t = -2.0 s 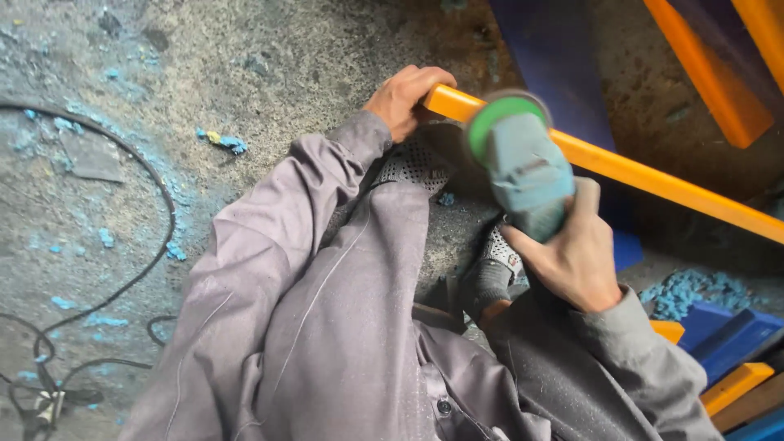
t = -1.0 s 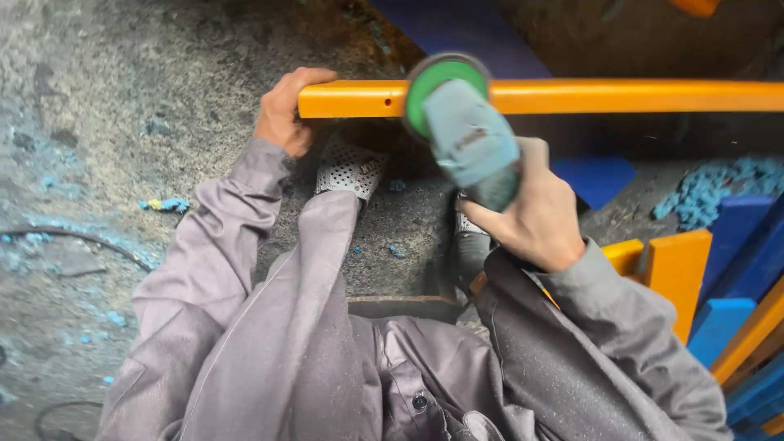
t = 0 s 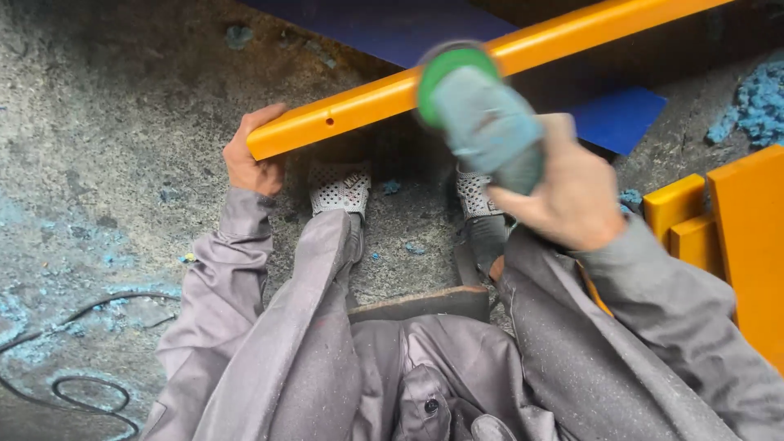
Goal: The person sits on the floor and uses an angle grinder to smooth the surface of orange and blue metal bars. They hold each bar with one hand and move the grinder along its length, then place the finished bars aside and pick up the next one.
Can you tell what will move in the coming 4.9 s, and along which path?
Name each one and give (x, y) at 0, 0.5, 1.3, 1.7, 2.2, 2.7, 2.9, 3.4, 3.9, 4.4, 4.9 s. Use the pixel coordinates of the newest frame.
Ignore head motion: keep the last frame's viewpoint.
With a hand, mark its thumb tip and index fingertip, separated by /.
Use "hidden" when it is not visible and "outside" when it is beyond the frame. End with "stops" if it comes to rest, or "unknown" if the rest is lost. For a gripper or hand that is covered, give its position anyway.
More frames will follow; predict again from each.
angle grinder with green disc: (496, 137) (686, 170) (624, 157) (716, 84) (683, 119) (599, 125) (611, 161) (327, 151) (159, 164) (136, 137) (121, 148)
long orange bar: (527, 49) (533, 52) (481, 54) (475, 49) outside stops
left hand: (281, 134)/(279, 108) (295, 149)/(280, 118) (323, 150)/(327, 107) (319, 143)/(319, 106) (452, 225)/(475, 157) (475, 246)/(475, 157) (492, 262)/(513, 172) (374, 218)/(379, 178) (215, 152)/(202, 158) (206, 134)/(187, 165) (233, 119)/(201, 114)
right hand: (489, 190)/(533, 130) (626, 187)/(689, 163) (552, 198)/(611, 155) (622, 133)/(701, 95) (582, 155)/(655, 86) (557, 136)/(575, 70) (575, 160)/(584, 92) (431, 227)/(420, 173) (480, 200)/(480, 172) (460, 162)/(464, 141) (455, 170)/(459, 151)

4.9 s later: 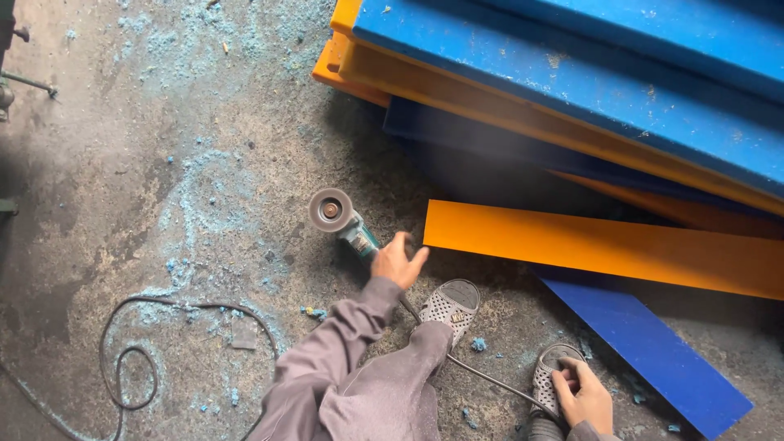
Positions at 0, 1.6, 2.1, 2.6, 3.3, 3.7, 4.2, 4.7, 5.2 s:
angle grinder with green disc: (356, 234) hidden hidden hidden (413, 246) (485, 252) stops
long orange bar: (619, 247) outside hidden hidden hidden hidden hidden hidden hidden
long light blue bar: (582, 92) (582, 92) (582, 92) (582, 92) (582, 92) (582, 92) (582, 92) (607, 144) (561, 138)
right hand: (555, 373)/(564, 360) outside outside outside (578, 412)/(579, 394) (572, 400)/(576, 382) (568, 397)/(572, 381) stops

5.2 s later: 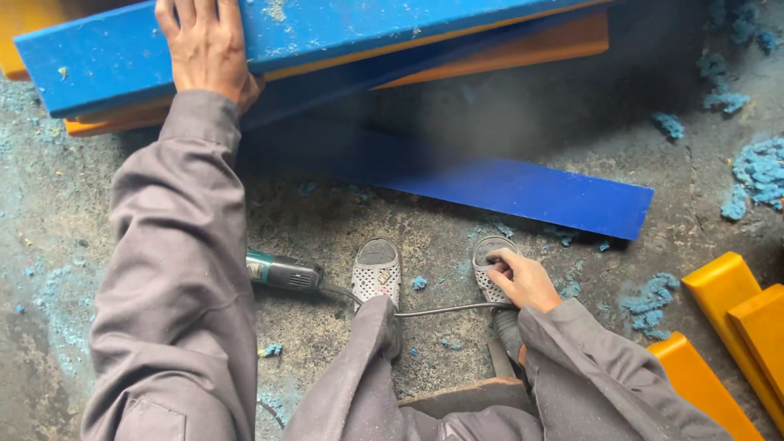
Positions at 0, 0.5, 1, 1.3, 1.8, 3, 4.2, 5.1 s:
angle grinder with green disc: (267, 269) (267, 269) (267, 269) (247, 269) (290, 266) (643, 288) (769, 248) (774, 316)
long light blue bar: (343, 27) (404, 69) (430, 102) (430, 102) (430, 102) (430, 102) (367, 163) (380, 242)
left hand: (256, 77)/outside (244, 144)/(213, 75) (315, 239)/(291, 213) (290, 260)/(268, 278) (314, 269)/(309, 252) (519, 353)/(531, 274) (298, 219)/(301, 146) (360, 274)/(411, 219)
right hand: (490, 273)/(490, 257) (487, 272)/(487, 257) (484, 265)/(484, 249) (489, 267)/(490, 250) (460, 260)/(451, 241) (571, 242)/(539, 229) (705, 259)/(687, 247) (622, 326)/(607, 293)

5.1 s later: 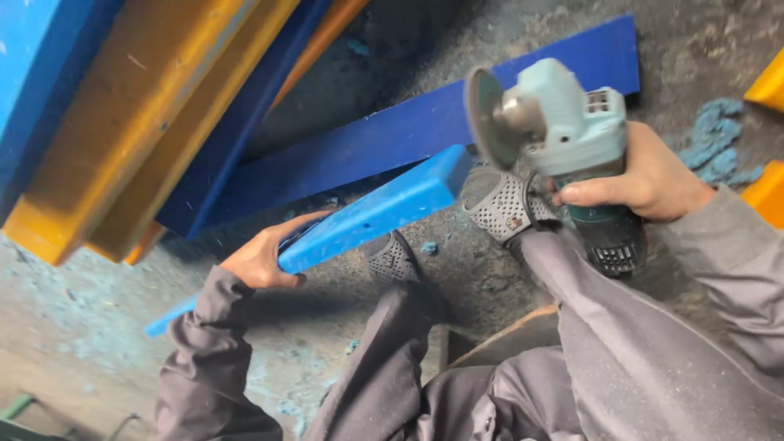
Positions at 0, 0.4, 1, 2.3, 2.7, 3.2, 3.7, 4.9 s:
angle grinder with green disc: (582, 153) (544, 182) (547, 184) (562, 175) (592, 176) (582, 166) (441, 163) (361, 208)
long light blue bar: (325, 241) (309, 246) (310, 244) (313, 244) (292, 249) (300, 233) (366, 193) (369, 185)
left hand: (304, 285)/(327, 211) (303, 287)/(323, 216) (302, 287)/(324, 216) (298, 286)/(320, 216) (314, 261)/(305, 212) (266, 279)/(247, 262) (321, 264)/(304, 248) (326, 256)/(310, 247)
right hand: (570, 201)/(554, 167) (543, 229)/(519, 172) (543, 229)/(519, 177) (548, 203)/(541, 178) (577, 189)/(569, 157) (566, 197)/(563, 158) (439, 207)/(457, 138) (394, 239)/(387, 183)

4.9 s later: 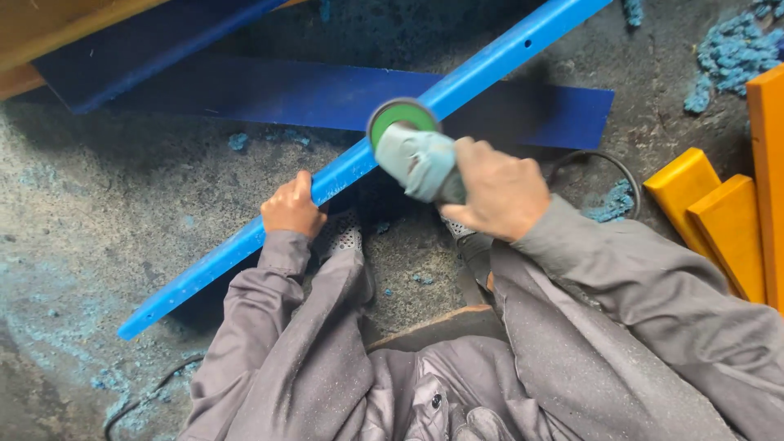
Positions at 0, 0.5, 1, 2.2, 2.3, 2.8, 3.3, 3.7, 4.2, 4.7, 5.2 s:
angle grinder with green disc: (429, 169) (689, 54) (450, 158) (654, 136) (638, 133) (472, 154) (676, 41) (698, 44) (524, 102) (707, 38) (545, 90)
long light blue bar: (368, 157) (362, 163) (357, 158) (407, 134) (420, 124) (449, 96) (451, 97) (459, 92) (444, 101) (469, 95) (440, 93)
left hand: (314, 207)/(305, 190) (314, 212)/(305, 192) (315, 207)/(301, 191) (326, 192)/(327, 176) (335, 180)/(341, 162) (314, 203)/(317, 175) (312, 208)/(314, 178) (311, 211)/(313, 178) (316, 206)/(316, 169) (314, 212)/(316, 175) (320, 198)/(315, 171)
right hand: (446, 209)/(471, 156) (637, 89)/(714, 51) (462, 200)/(490, 145) (617, 155)/(670, 121) (605, 157)/(660, 120) (469, 195)/(506, 142) (637, 85)/(712, 36) (653, 80)/(737, 35) (529, 148)/(576, 96) (658, 67)/(725, 35) (545, 141)/(597, 73)

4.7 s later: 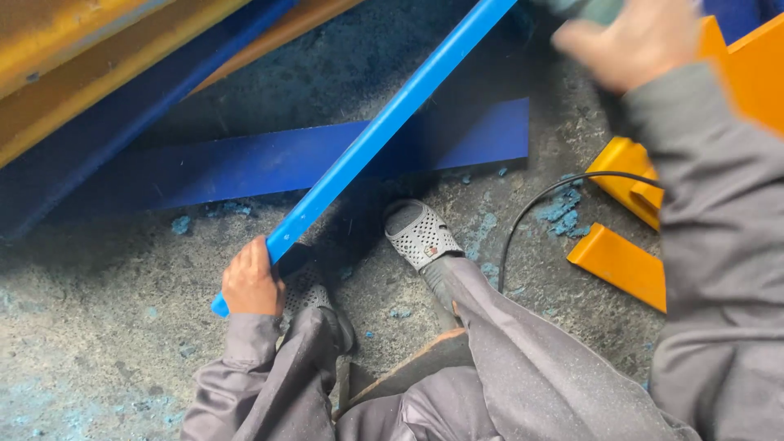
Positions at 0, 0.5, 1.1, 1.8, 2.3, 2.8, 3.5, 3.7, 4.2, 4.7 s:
angle grinder with green disc: (590, 12) (440, 110) (579, 24) (522, 34) (453, 104) (479, 91) (521, 70) (451, 118) (389, 145) (348, 185)
long light blue bar: (392, 116) (363, 122) (378, 117) (372, 126) (373, 126) (375, 111) (368, 105) (321, 133) (319, 150) (319, 144)
left hand: (271, 270)/(262, 236) (272, 256)/(258, 234) (268, 265)/(256, 235) (272, 266)/(262, 234) (276, 261)/(266, 235) (271, 270)/(259, 241) (259, 289)/(240, 262) (263, 273)/(239, 251) (275, 253)/(251, 245) (279, 251)/(253, 242)
right hand: (553, 52)/(608, 4) (456, 157)/(487, 79) (532, 38)/(573, 31) (497, 96)/(528, 27) (467, 147)/(506, 81) unknown

